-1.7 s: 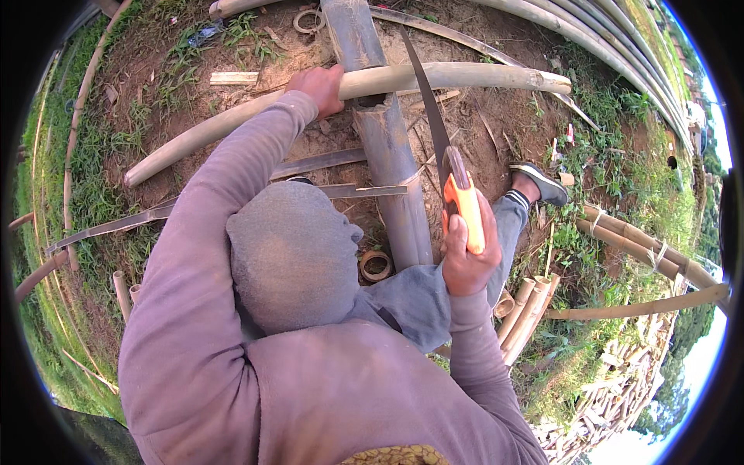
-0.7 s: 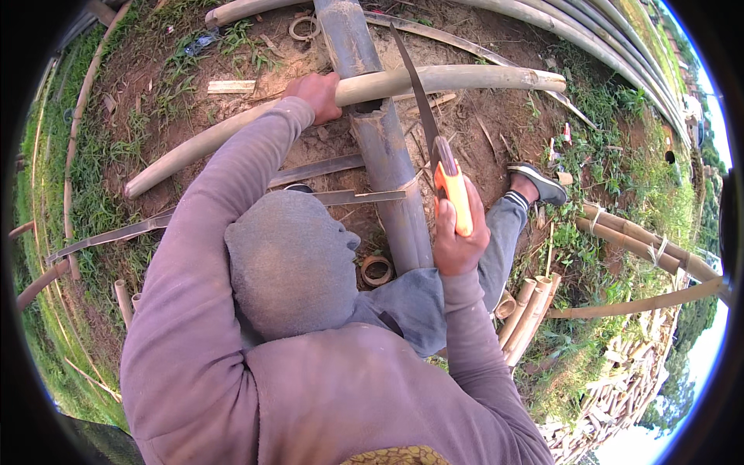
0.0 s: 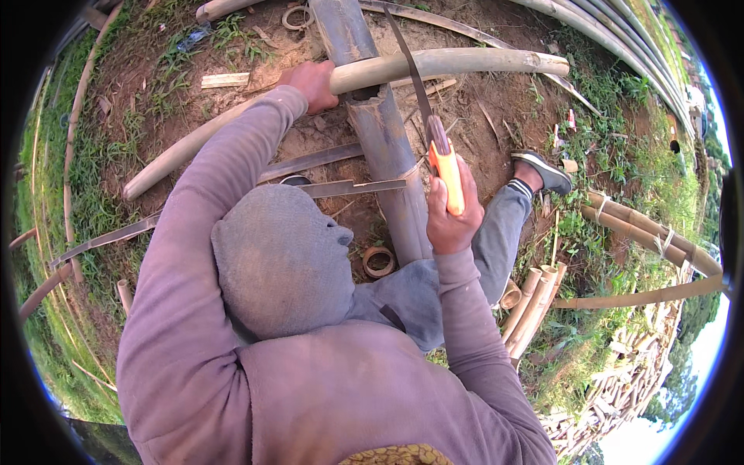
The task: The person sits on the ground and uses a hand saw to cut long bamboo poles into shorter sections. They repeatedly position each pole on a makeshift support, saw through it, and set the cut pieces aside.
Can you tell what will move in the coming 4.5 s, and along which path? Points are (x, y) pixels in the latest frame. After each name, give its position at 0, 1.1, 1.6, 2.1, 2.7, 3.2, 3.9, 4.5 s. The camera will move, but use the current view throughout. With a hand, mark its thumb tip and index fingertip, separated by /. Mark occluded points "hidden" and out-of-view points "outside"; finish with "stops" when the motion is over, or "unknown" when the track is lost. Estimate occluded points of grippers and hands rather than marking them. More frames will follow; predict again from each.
hand saw with orange handle: (428, 116) (432, 134) (424, 104) (420, 84) (420, 117) (424, 144) (408, 146) (404, 139)
short pale bamboo pole: (246, 110) (324, 79) (323, 79) (322, 79) (312, 80) (305, 81) (304, 84) (248, 111)
short bamboo offcut: hidden hidden hidden hidden (523, 89) (523, 89) (523, 89) (471, 92)
left hand: (329, 98)/(325, 78) (323, 99)/(317, 76) (325, 100)/(318, 77) (327, 101)/(320, 77) (321, 101)/(316, 79) (317, 99)/(314, 82) (318, 104)/(314, 78) (255, 129)/(252, 99)
right hand: (436, 185)/(459, 159) (434, 200)/(457, 174) (425, 169)/(448, 146) (422, 140)/(446, 117) (423, 167)/(444, 144) (429, 193)/(454, 166) (409, 221)/(430, 197) (441, 90)/(436, 108)

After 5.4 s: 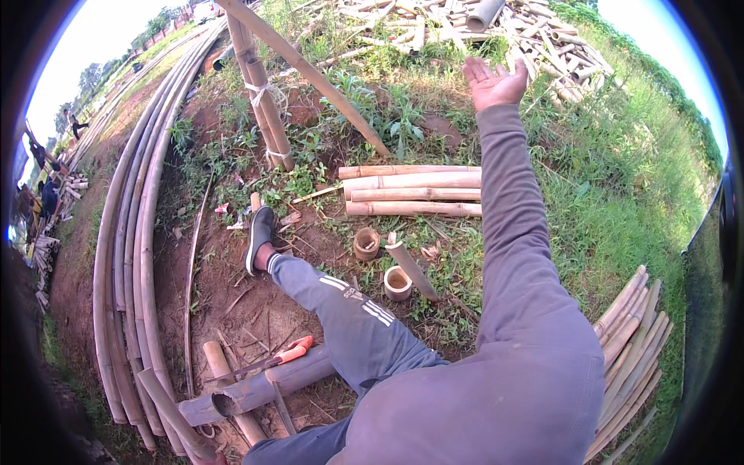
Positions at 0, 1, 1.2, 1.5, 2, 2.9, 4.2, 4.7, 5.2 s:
hand saw with orange handle: (270, 362) (270, 362) (270, 362) (270, 362) (270, 362) (274, 359) (266, 334) (267, 333) (253, 339)
short pale bamboo pole: (180, 424) (319, 199) (414, 205) (432, 223) (432, 226) (400, 229) stops
long thick bamboo pole: (148, 198) (148, 198) (148, 198) (148, 198) (148, 198) (148, 198) (157, 305) (134, 301) (194, 282)
thin bamboo measuring strip: (284, 413) (284, 413) (284, 413) (284, 413) (284, 413) outside (280, 461) stops
left hand: (208, 439)/(187, 435) (270, 381)/(247, 345) (229, 434)/(207, 414) (228, 464)/(210, 456) outside (298, 459)/(283, 461) (213, 454)/(190, 448) outside/(176, 464) outside
right hand: (502, 60)/(484, 65) (340, 212)/(326, 183) (428, 215)/(414, 192) (441, 217)/(432, 206) (431, 221)/(438, 205) (311, 349)/(302, 336) (310, 351)/(312, 339) (312, 351)/(314, 338) (248, 306)/(256, 302)

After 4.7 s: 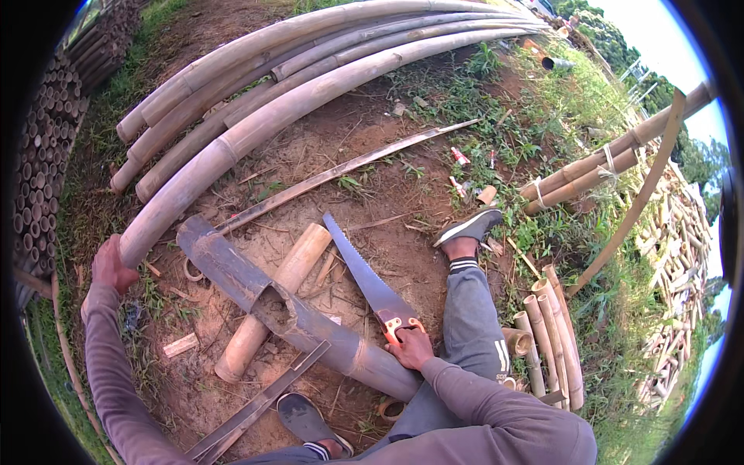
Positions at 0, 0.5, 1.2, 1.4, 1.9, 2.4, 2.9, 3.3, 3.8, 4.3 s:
long thick bamboo pole: (314, 93) (430, 192) (383, 201) (389, 199) (366, 210) (336, 216) (328, 217) (243, 322) (186, 340) (186, 328)
thin bamboo measuring strip: (256, 407) (256, 407) (256, 407) (256, 407) (256, 407) (256, 407) (256, 407) (256, 407) (191, 454) (199, 454)
left hand: (131, 273)/(120, 246) (224, 415)/(199, 390) (211, 420)/(185, 412) (191, 417)/(169, 410) (158, 428)/(161, 412) (135, 412)/(140, 399) (129, 434)/(132, 418) (139, 431)/(144, 415) (139, 385)/(143, 378) (133, 382)/(146, 379)
right hand: (386, 348)/(398, 340) (411, 266)/(411, 266) (289, 289)/(268, 275) (250, 363)/(231, 350) (390, 170)/(376, 174) (314, 222)/(307, 220) (367, 168)/(355, 171) (238, 325)/(236, 325) (336, 379)/(309, 360) (322, 372)/(314, 366)

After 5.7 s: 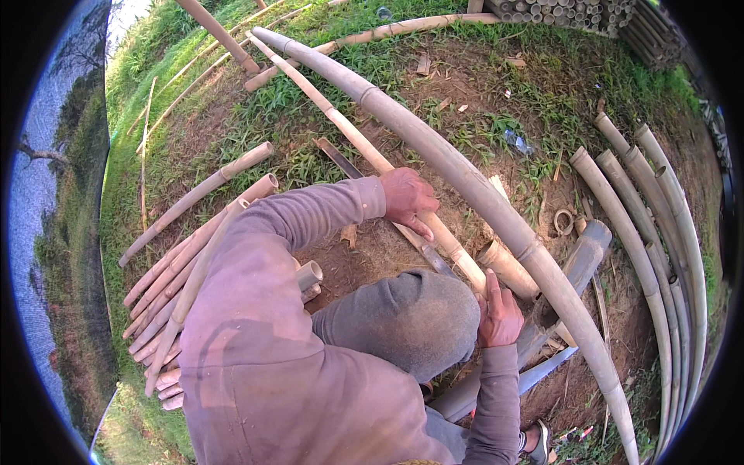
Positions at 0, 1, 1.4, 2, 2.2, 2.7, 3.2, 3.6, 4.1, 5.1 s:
hand saw with orange handle: (537, 374) (537, 374) (537, 374) (537, 374) (537, 374) (537, 374) (516, 377) (524, 378) (552, 378) (552, 378)
thin bamboo measuring strip: (378, 160) (386, 148) (414, 167) (450, 178) (460, 179) (467, 184) (458, 171) (461, 168) (463, 176) (471, 178)
left hand: (425, 241)/(420, 210) (432, 222)/(424, 191) (445, 209)/(447, 185) (482, 221)/(488, 197) (490, 222)/(501, 199) (486, 217)/(502, 200) (483, 208)/(499, 194) (482, 207)/(499, 193) (485, 216)/(505, 197) (525, 257)/(541, 237)
right hand: (476, 300)/(490, 272) (482, 278)/(495, 253) (500, 269)/(514, 255) (535, 279)/(548, 264) (541, 280)/(555, 265) (552, 304)/(569, 299) (485, 398)/(491, 408) (482, 385)/(482, 386) (528, 285)/(557, 258) (566, 299)/(583, 284)

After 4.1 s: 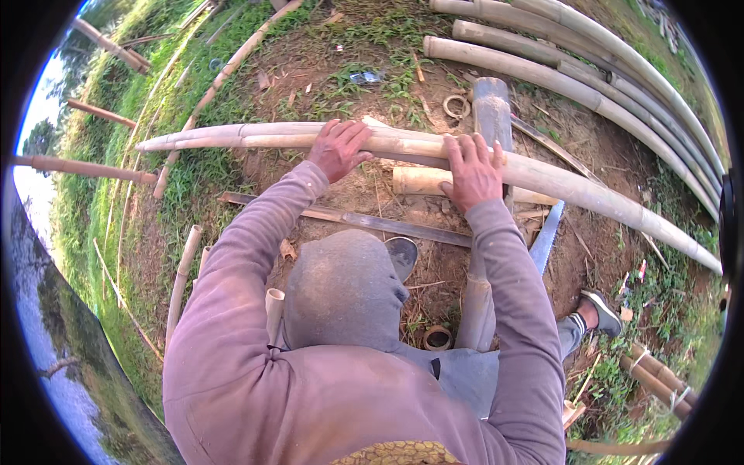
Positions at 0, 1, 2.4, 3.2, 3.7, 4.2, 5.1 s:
hand saw with orange handle: (543, 244) (543, 244) (530, 263) (534, 306) (491, 299) (480, 293) (498, 311)
long thick bamboo pole: (442, 152) (442, 152) (442, 152) (491, 153) stops
thin bamboo measuring strip: (331, 142) (307, 137) (393, 136) (388, 141) (394, 141) (390, 145) (392, 148)
left hand: (366, 157)/(368, 129) (419, 161)/(417, 133) (411, 150)/(415, 132) (410, 143)/(414, 128) (411, 141)/(414, 126) (410, 139)/(414, 124) (407, 148)/(412, 130)
right hand: (448, 181)/(451, 138) (492, 165)/(493, 140) (507, 304)/(518, 300) (504, 368)/(514, 367) (470, 365)/(480, 362) (463, 354)/(471, 352) (474, 387)/(481, 384)

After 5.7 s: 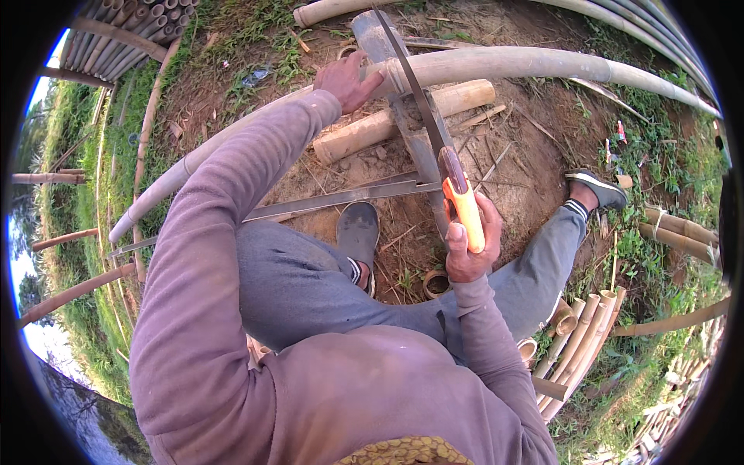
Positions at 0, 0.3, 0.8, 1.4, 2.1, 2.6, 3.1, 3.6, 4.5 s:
hand saw with orange handle: (436, 134) (427, 126) (421, 125) (429, 147) (411, 93) (431, 175) (421, 140) (423, 140) (400, 48)
left hand: (382, 79)/(364, 63) (390, 62)/(362, 66) (394, 65)/(364, 67) (396, 69)/(363, 71) (392, 70)/(366, 66) (375, 96)/(363, 68) (372, 94)/(362, 67) (372, 93)/(361, 67) (377, 90)/(367, 64)
right hand: (452, 223)/(475, 198) (441, 206)/(466, 175) (435, 208)/(461, 179) (444, 217)/(463, 190) (427, 156)/(448, 129) (436, 254)/(464, 222) (432, 217)/(457, 188) (437, 218)/(457, 190) (413, 103)/(431, 81)

